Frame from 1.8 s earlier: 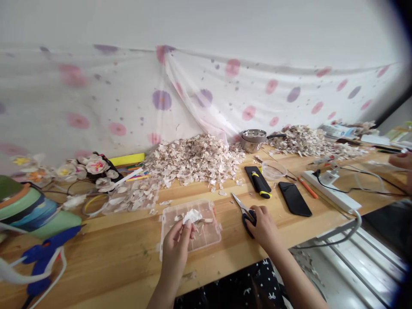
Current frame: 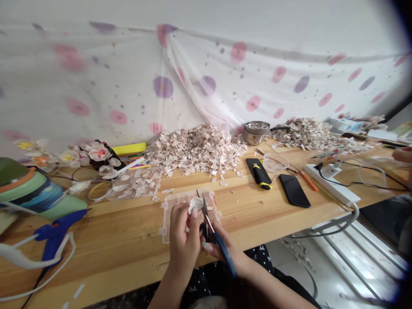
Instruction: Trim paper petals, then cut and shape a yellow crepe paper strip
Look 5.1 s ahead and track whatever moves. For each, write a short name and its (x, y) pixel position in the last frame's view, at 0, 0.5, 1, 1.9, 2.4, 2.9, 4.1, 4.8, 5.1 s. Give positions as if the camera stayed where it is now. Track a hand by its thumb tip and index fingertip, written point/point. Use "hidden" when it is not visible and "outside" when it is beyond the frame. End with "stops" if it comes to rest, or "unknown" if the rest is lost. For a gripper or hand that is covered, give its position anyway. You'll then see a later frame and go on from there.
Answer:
blue-handled scissors: (210, 230) (214, 232) (215, 232) (218, 233) (224, 223) (208, 220) (205, 243) stops
white paper petal: (196, 205) (193, 208) (192, 209) (191, 209) (195, 224) (197, 236) (188, 216) stops
left hand: (195, 213)/(199, 210) (193, 212)/(197, 209) (193, 213)/(197, 210) (191, 212)/(196, 210) (191, 222)/(196, 228) (195, 234)/(196, 242) (185, 221)/(187, 224) (185, 221)/(186, 224) (184, 220)/(185, 227)
right hand: (204, 250)/(206, 235) (206, 253)/(213, 238) (209, 254)/(217, 240) (211, 252)/(222, 241) (215, 231)/(224, 232) (199, 237)/(209, 225) (208, 260)/(202, 253) (206, 253)/(206, 250) (207, 252)/(211, 250)

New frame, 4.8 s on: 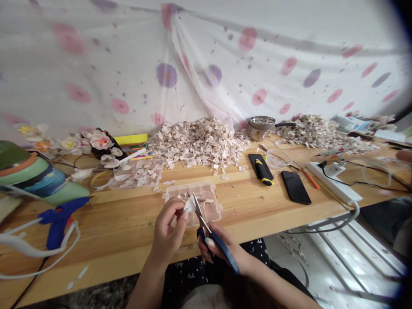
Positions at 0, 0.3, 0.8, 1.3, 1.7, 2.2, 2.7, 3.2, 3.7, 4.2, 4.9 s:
blue-handled scissors: (207, 231) (209, 232) (213, 234) (216, 234) (219, 227) (210, 208) (215, 201) (214, 199) (215, 199) (218, 195) (209, 235)
white paper petal: (190, 205) (188, 206) (186, 209) (186, 211) (192, 214) (199, 219) (200, 210) (197, 211) (197, 207) (196, 207) (185, 200)
left hand: (187, 211)/(188, 215) (186, 210)/(187, 217) (184, 211)/(185, 219) (183, 213)/(183, 222) (187, 215)/(186, 221) (195, 220)/(197, 224) (198, 208)/(198, 210) (192, 210)/(193, 214) (200, 211)/(200, 215) (198, 210)/(198, 215) (186, 204)/(188, 207)
right hand: (208, 243)/(207, 240) (208, 242)/(212, 241) (212, 246)/(218, 241) (213, 248)/(221, 242) (215, 234)/(222, 233) (199, 221)/(211, 213) (202, 207)/(211, 205) (202, 205)/(211, 204) (203, 203)/(212, 202) (206, 200)/(215, 199) (215, 249)/(212, 247)

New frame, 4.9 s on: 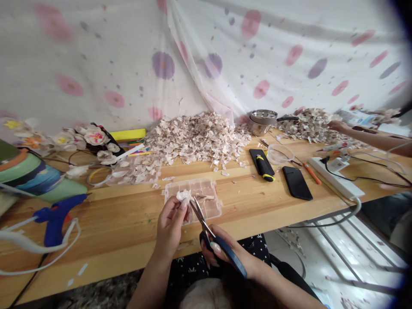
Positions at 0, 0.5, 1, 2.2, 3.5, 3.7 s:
blue-handled scissors: (209, 233) (210, 226) (211, 223) (222, 207) (245, 194) (244, 192)
white paper petal: (184, 197) (191, 201) (194, 203) (205, 209) (128, 169) hidden
left hand: (185, 202)/(187, 205) (194, 206)/(194, 214) (197, 207)/(197, 213) (203, 213)/(204, 218) (131, 168)/(133, 169) (149, 170)/(151, 172)
right hand: (216, 248)/(212, 246) (215, 239)/(211, 236) (216, 234)/(213, 233) (209, 213)/(217, 207) (237, 198)/(240, 195) (238, 196)/(241, 191)

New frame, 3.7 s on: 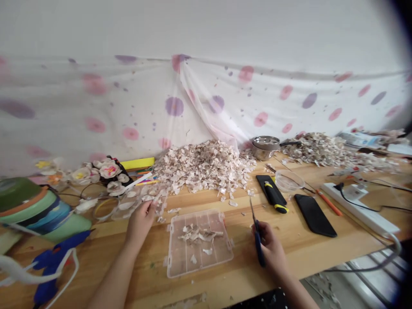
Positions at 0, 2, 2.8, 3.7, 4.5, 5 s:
blue-handled scissors: (256, 230) (237, 218) stops
left hand: (156, 202)/(158, 204) (176, 207)/(175, 219) (175, 207)/(176, 218) (175, 208)/(177, 218) (175, 208)/(173, 220) (175, 209)/(174, 220)

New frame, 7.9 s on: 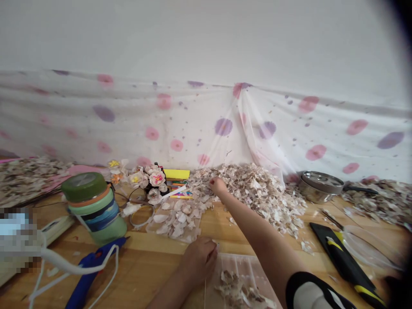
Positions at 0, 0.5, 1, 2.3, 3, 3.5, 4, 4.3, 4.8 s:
pale pinkish paper petal: hidden (228, 192) (253, 255) (256, 273) (256, 275) (259, 278) (261, 279) (258, 278) (257, 274)
left hand: (215, 247)/(215, 260) (220, 247)/(217, 263) (257, 254)/(260, 257) (259, 275)/(259, 281) (259, 276)/(252, 259) (259, 277)/(257, 273) (255, 277)/(258, 270) (253, 275)/(255, 268) (258, 276)/(256, 272)
right hand: (208, 183)/(209, 180) (227, 193)/(227, 196) (265, 273)/(258, 268) (263, 273)/(263, 276) (264, 281)/(261, 282) (264, 283)/(266, 287) (269, 280)/(264, 275) (263, 277)/(262, 271) (263, 273)/(262, 274)

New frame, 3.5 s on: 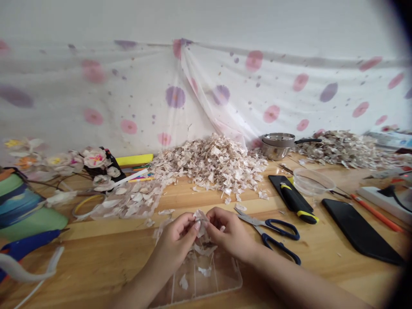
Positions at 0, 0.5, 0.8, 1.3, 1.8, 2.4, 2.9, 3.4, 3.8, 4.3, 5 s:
blue-handled scissors: (265, 229) (265, 229) (265, 229) (265, 229) (265, 229) (265, 229) (265, 229) (267, 229) (266, 221) (220, 213) (212, 233)
pale pinkish paper petal: (201, 223) (200, 222) (201, 224) (201, 221) (201, 230) (190, 213) (188, 212) (182, 209) (182, 210) (166, 203) (174, 209)
left hand: (201, 222)/(203, 221) (196, 222)/(200, 216) (195, 223)/(201, 217) (201, 222)/(203, 221) (199, 225)/(199, 223) (188, 211)/(191, 215) (184, 210)/(187, 205) (181, 210)/(186, 221) (178, 213)/(181, 225) (155, 211)/(162, 208) (164, 216)/(171, 215)
right hand: (201, 224)/(207, 228) (203, 219)/(207, 219) (207, 222)/(207, 218) (207, 218)/(207, 220) (205, 223)/(207, 225) (210, 213)/(210, 219) (271, 226)/(274, 227) (285, 249)/(279, 234) (268, 235)/(265, 238) (210, 231)/(202, 219) (201, 276)/(199, 246)

